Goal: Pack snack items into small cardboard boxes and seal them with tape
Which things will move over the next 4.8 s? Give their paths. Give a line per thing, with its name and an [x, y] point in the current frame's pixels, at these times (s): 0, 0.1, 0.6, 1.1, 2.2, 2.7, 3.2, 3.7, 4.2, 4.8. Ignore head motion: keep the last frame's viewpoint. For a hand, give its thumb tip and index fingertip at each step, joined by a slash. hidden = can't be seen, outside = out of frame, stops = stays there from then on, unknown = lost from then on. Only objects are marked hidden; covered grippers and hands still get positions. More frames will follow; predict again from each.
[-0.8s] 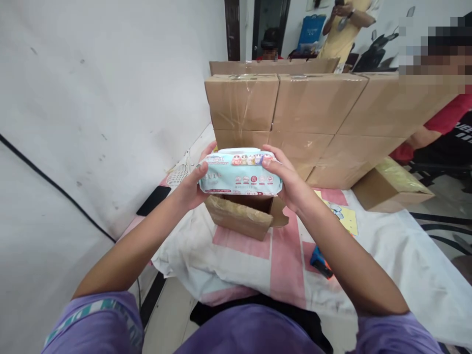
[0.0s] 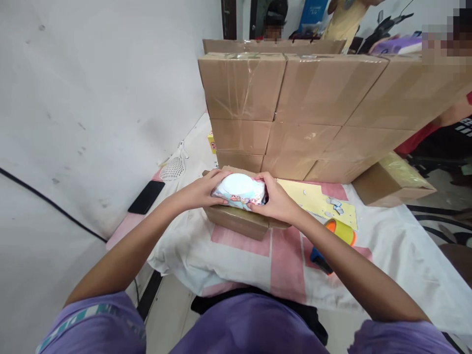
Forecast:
light blue soft wipes pack: [240, 191] [240, 190] [261, 178] [234, 216] [238, 215] [240, 218] hidden hidden hidden hidden
small cardboard box with glossy taped flaps: [240, 218] [240, 218] [241, 214] [238, 218] [240, 223] [243, 229] [251, 226] [254, 228] [256, 223] [262, 218]
left hand: [228, 202]/[236, 176] [229, 203]/[233, 169] [232, 223]/[233, 199] [219, 230]/[222, 233] [221, 238]/[230, 239] [210, 234]/[203, 208] [211, 222]/[193, 195] [241, 230]/[242, 212] [249, 228]/[245, 207] [256, 206]/[255, 206]
right hand: [249, 205]/[253, 182] [251, 203]/[257, 182] [279, 188]/[290, 174] [243, 214]/[243, 213] [243, 225]/[231, 206] [284, 225]/[271, 211] [279, 198]/[275, 181] [276, 209]/[265, 198] [275, 215]/[269, 197] [262, 230]/[263, 207]

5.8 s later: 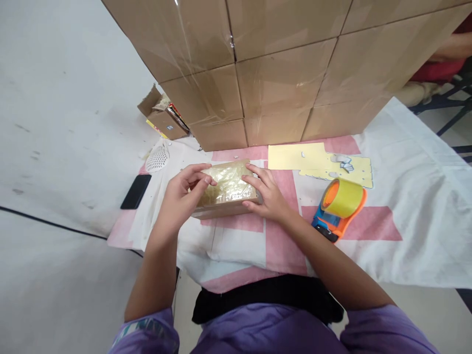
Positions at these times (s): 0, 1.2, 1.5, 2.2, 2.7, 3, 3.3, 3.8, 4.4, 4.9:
small cardboard box with glossy taped flaps: [223, 189] [216, 191] [216, 191] [221, 191] [221, 191] [221, 191] [220, 190] [216, 190] [215, 189] [212, 191]
left hand: [210, 179]/[211, 167] [228, 197]/[227, 195] [220, 187]/[220, 189] [221, 180]/[221, 182] [222, 179]/[221, 182] [214, 176]/[210, 179] [224, 181]/[222, 186] [223, 181]/[221, 183] [229, 195]/[232, 186] [230, 208]/[236, 197]
right hand: [241, 204]/[239, 179] [241, 193]/[241, 200] [238, 195]/[229, 184] [237, 201]/[232, 181] [236, 201]/[232, 180] [236, 201]/[233, 180] [237, 201]/[233, 180] [237, 201]/[233, 180] [236, 201]/[233, 181] [236, 206]/[235, 179]

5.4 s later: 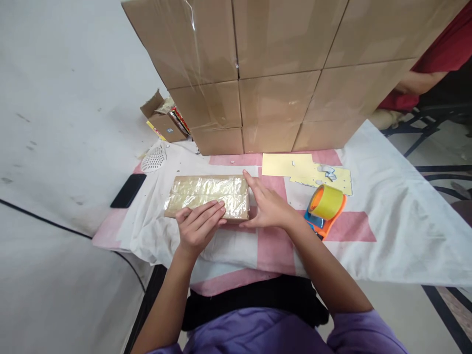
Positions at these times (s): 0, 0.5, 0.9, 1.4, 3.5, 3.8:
small cardboard box with glossy taped flaps: [209, 199] [226, 186] outside [396, 124] [393, 129] [393, 129]
small cardboard box with torn corrugated flaps: [164, 119] [164, 119] [164, 119] [164, 119] [211, 216] [226, 210]
left hand: [222, 216]/[227, 210] [210, 225]/[211, 220] [230, 228]/[232, 217] [230, 228]/[233, 219] [171, 244]/[161, 250] [180, 235]/[181, 229]
right hand: [239, 226]/[241, 171] [258, 225]/[284, 164] [465, 206]/outside [363, 144]/[433, 127] [260, 256]/[241, 221] [248, 267]/[238, 235]

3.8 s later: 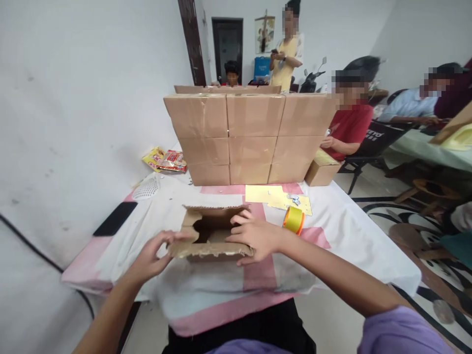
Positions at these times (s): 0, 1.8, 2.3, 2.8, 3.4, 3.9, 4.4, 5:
small cardboard box with torn corrugated flaps: [214, 234] hidden hidden hidden [204, 249] [192, 254] [184, 272] [184, 277]
yellow snack carton: [153, 158] [155, 151] [150, 146] [176, 172] [225, 220] [221, 224] [218, 224] [213, 228]
left hand: [180, 248]/[179, 243] [160, 160]/[154, 157] [145, 161]/[135, 157] unknown

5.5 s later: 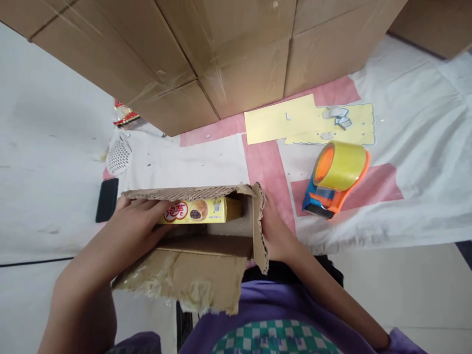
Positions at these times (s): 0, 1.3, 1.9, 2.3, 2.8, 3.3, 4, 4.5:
small cardboard box with torn corrugated flaps: [195, 244] [195, 242] [189, 250] [179, 250] [181, 258] [189, 256] [204, 246] [209, 238]
yellow snack carton: [195, 210] [199, 214] [190, 225] [190, 225] [190, 225] [190, 225] [190, 225] hidden
orange and blue tape dispenser with yellow tape: [337, 179] [337, 179] [337, 179] [337, 179] [337, 179] [337, 179] [337, 179] [331, 190]
left hand: [169, 219]/[167, 216] [173, 224]/[176, 206] unknown
right hand: [235, 257]/[252, 187] [235, 258]/[252, 186] [265, 266]/[254, 207] [245, 282]/[245, 207] [246, 266]/[240, 207] [244, 249]/[229, 215] [247, 222]/[234, 177] [346, 194]/[382, 159]

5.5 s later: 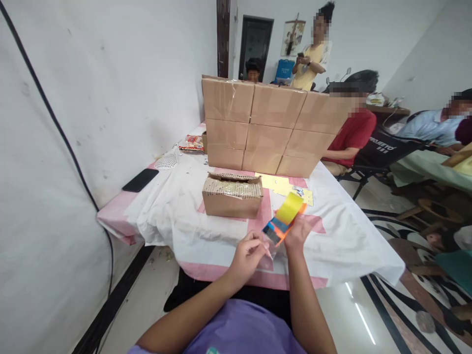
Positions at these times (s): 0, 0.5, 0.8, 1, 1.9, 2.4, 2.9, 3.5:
orange and blue tape dispenser with yellow tape: [285, 219] [288, 217] [290, 215] [291, 214] [264, 209] stops
left hand: [268, 242]/[269, 258] [254, 253]/[251, 263] [214, 247]/[218, 240] [230, 258]/[230, 245] [239, 240]/[238, 228] [229, 197]/[227, 178] [229, 198]/[234, 187] [226, 199]/[233, 193]

